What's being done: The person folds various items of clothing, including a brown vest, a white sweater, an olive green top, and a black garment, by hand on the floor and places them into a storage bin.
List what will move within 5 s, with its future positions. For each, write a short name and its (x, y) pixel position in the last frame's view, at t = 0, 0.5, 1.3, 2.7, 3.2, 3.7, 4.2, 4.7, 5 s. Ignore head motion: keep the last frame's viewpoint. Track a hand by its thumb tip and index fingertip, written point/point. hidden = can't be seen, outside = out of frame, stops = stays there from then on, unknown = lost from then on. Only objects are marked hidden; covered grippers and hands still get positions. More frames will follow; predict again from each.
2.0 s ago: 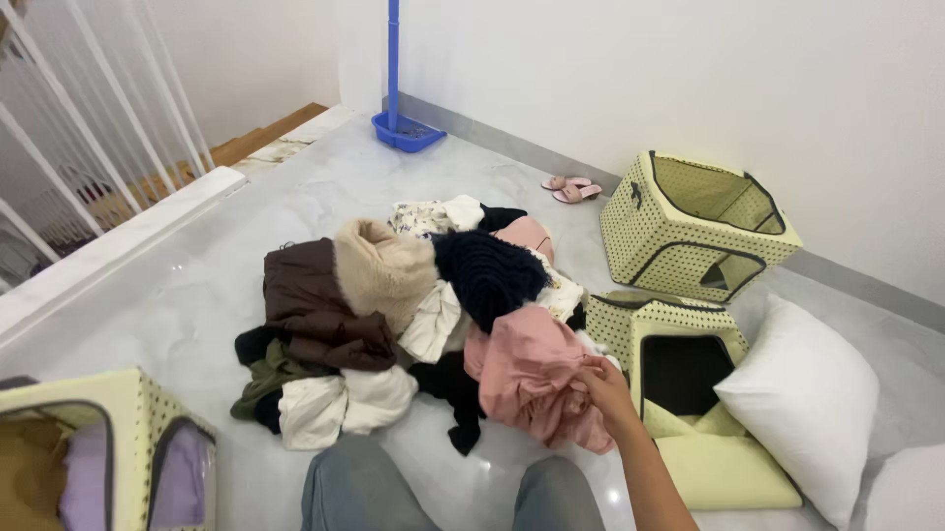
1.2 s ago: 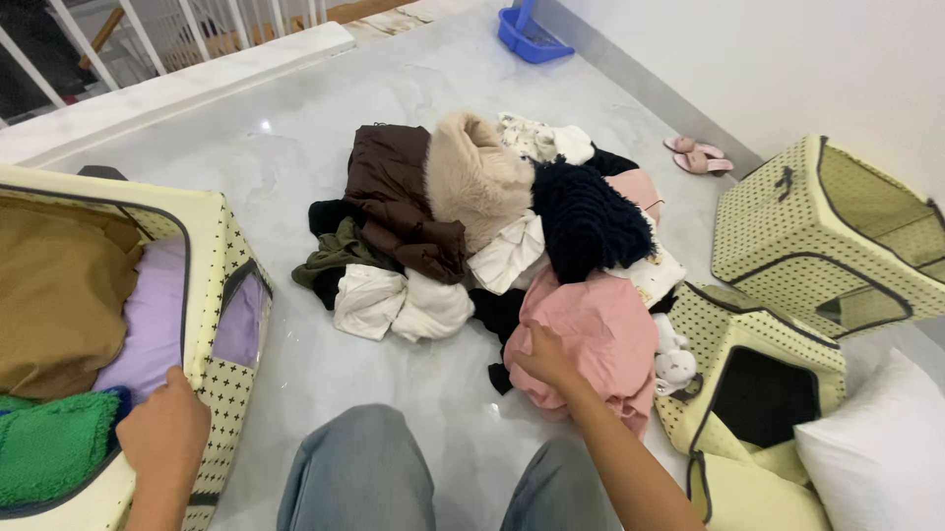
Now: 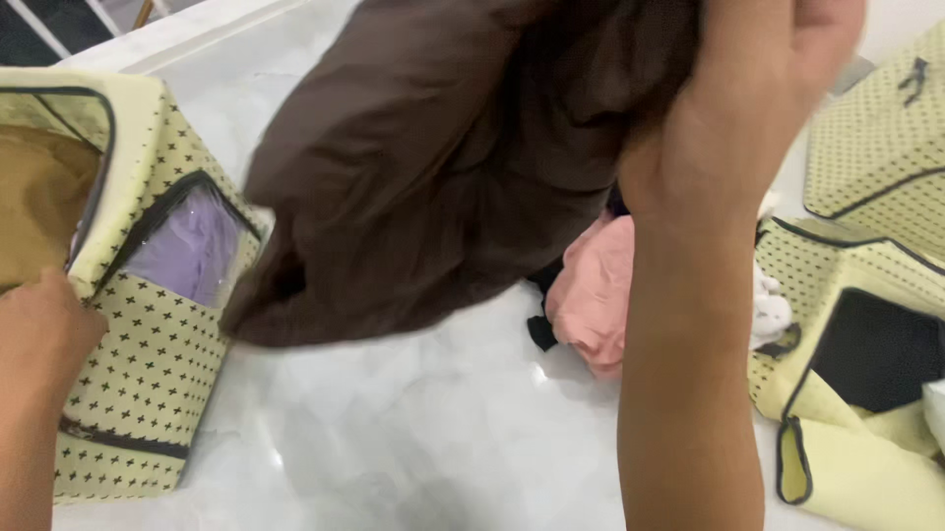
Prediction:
brown puffer vest: (443, 177) (333, 328) (410, 385) (409, 402) (409, 402) (409, 402) (409, 402) (413, 387) (400, 394)
white knit sweater: (461, 249) (461, 249) (461, 249) (469, 221) (479, 181) (460, 177) stops
pink garment: (594, 292) (594, 292) (654, 296) (625, 238) stops
crumpled white top: (383, 238) (383, 238) (383, 238) (379, 224) (394, 176) (388, 169) stops
olive green top: (343, 197) (343, 197) (343, 197) (346, 173) (350, 140) (357, 135) stops
small black garment: hidden hidden hidden (341, 216) (355, 175) (347, 159) stops
left hand: (92, 321)/(61, 304) (86, 278)/(77, 248) (441, 405)/(421, 347) unknown
right hand: outside/(755, 11) (398, 221)/(391, 126) (593, 349)/(624, 335) (418, 263)/(388, 258) (421, 196)/(399, 193) (466, 282)/(462, 256) (570, 436)/(608, 415) (578, 370)/(573, 368) (543, 401)/(552, 399)

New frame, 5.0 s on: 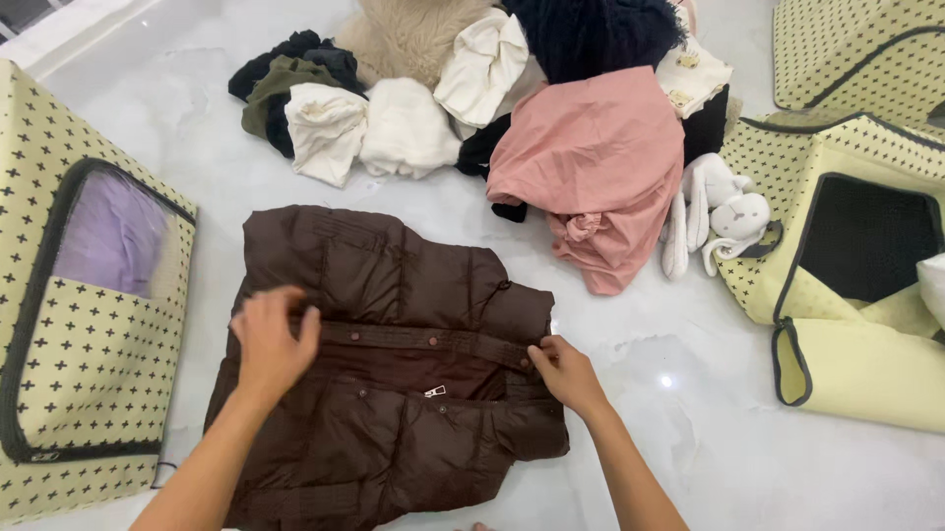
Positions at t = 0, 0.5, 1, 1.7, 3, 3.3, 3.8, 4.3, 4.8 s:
brown puffer vest: (387, 366) (388, 353) (385, 361) (387, 374) (465, 390) (462, 390) (463, 391) (405, 382) (399, 376)
left hand: (314, 313)/(301, 296) (325, 370)/(311, 345) (229, 319)/(220, 324) (238, 383)/(234, 404) (368, 376)/(359, 336) (402, 395)/(391, 356) (466, 452)/(467, 399) (318, 392)/(358, 380) (259, 416)/(253, 412)
right hand: (527, 348)/(539, 345) (548, 379)/(543, 386) (539, 355)/(550, 374) (551, 404)/(554, 411) (609, 401)/(635, 382) (608, 403)/(639, 376) (604, 395)/(633, 354) (367, 401)/(386, 328) (360, 410)/(343, 408)

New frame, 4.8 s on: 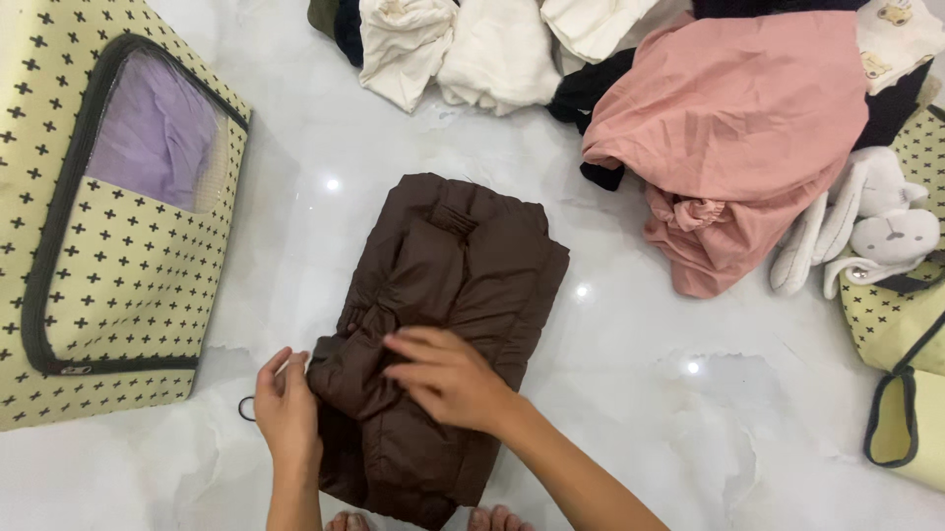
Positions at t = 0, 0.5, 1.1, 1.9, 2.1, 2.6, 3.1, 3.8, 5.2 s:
brown puffer vest: (440, 332) (436, 336) (434, 331) (429, 328) (454, 338) (498, 378) (411, 385) (388, 374) (390, 385)
left hand: (297, 358)/(292, 349) (401, 251)/(384, 246) (428, 319)/(414, 266) (469, 362)/(430, 316) (483, 371)/(462, 316) (464, 369)/(434, 322) (357, 384)/(347, 340) (386, 330)/(368, 283) (345, 332)/(326, 337)
right hand: (403, 378)/(386, 373) (507, 296)/(544, 250) (435, 311)/(432, 264) (513, 257)/(524, 241) (558, 298)/(568, 274) (622, 437)/(624, 396) outside/(366, 437) (395, 392)/(403, 397) (437, 384)/(481, 345)

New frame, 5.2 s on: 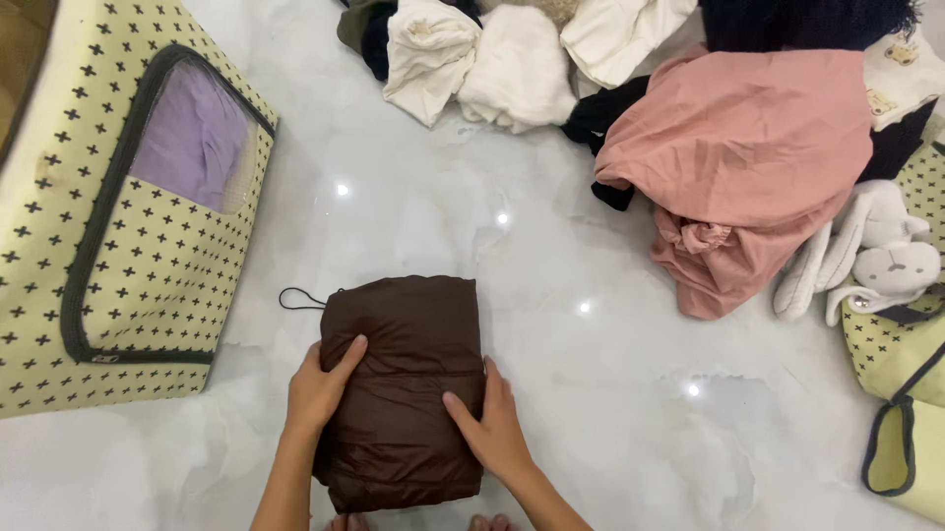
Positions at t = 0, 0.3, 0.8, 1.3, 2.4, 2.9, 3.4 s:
brown puffer vest: (402, 391) (423, 411) (127, 171) outside outside (99, 163) (11, 89)
left hand: (363, 338)/(341, 342) (384, 382)/(384, 359) outside outside outside (79, 113)/(113, 135) outside
right hand: (448, 393)/(490, 357) (457, 430)/(499, 377) (492, 450)/(468, 408) (550, 383)/(535, 368) (351, 278)/(353, 235) stops

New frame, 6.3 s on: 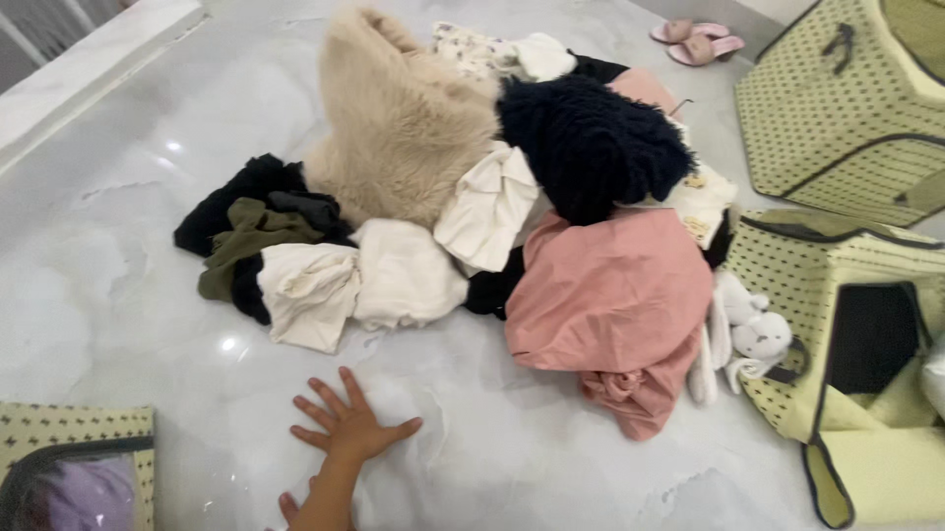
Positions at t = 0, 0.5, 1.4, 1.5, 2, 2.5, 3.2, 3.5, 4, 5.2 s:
white knit sweater: (406, 274) (406, 274) (406, 274) (406, 274) (406, 274) (406, 274) (408, 320) (474, 419) (513, 484) outside
pink garment: (613, 310) (611, 309) (734, 225) (702, 251) stops
crumpled white top: (309, 294) (309, 294) (309, 294) (309, 294) (314, 342) (541, 356) (546, 383) stops
small black garment: (250, 288) (250, 288) (250, 288) (250, 288) (281, 315) (489, 305) stops
left hand: (426, 421)/(339, 368) (424, 424)/(334, 374) (426, 428)/(337, 374) (426, 428)/(336, 376) (431, 425)/(351, 374) (431, 425)/(344, 371) (430, 421)/(346, 366) (405, 415)/(350, 362) outside/(512, 495) outside
right hand: outside (617, 366)/(646, 303) (763, 210)/(833, 199) (575, 238)/(585, 203) (324, 341)/(339, 320) (568, 314)/(579, 310) (415, 340)/(413, 325) (556, 377)/(523, 376) outside outside

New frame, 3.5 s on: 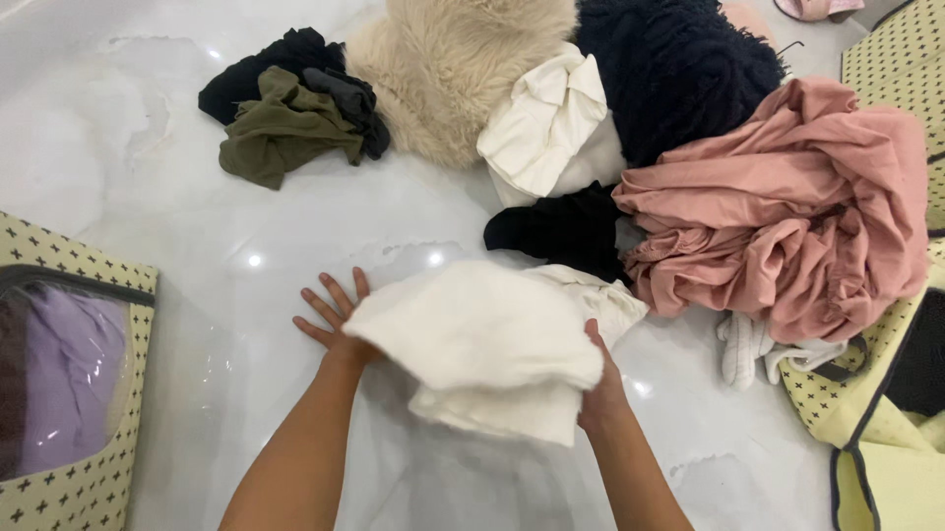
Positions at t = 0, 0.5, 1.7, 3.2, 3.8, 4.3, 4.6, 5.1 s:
white knit sweater: (480, 347) (509, 418) outside outside (502, 510) (507, 513) outside outside
left hand: (406, 339)/(357, 274) (483, 480)/(506, 435) outside/(391, 527) outside/(206, 530) outside outside outside outside
right hand: (577, 319)/(540, 315) (554, 512)/(547, 485) outside (698, 486)/(716, 458) (825, 530)/outside (872, 522)/outside (807, 529)/outside outside/(546, 530)

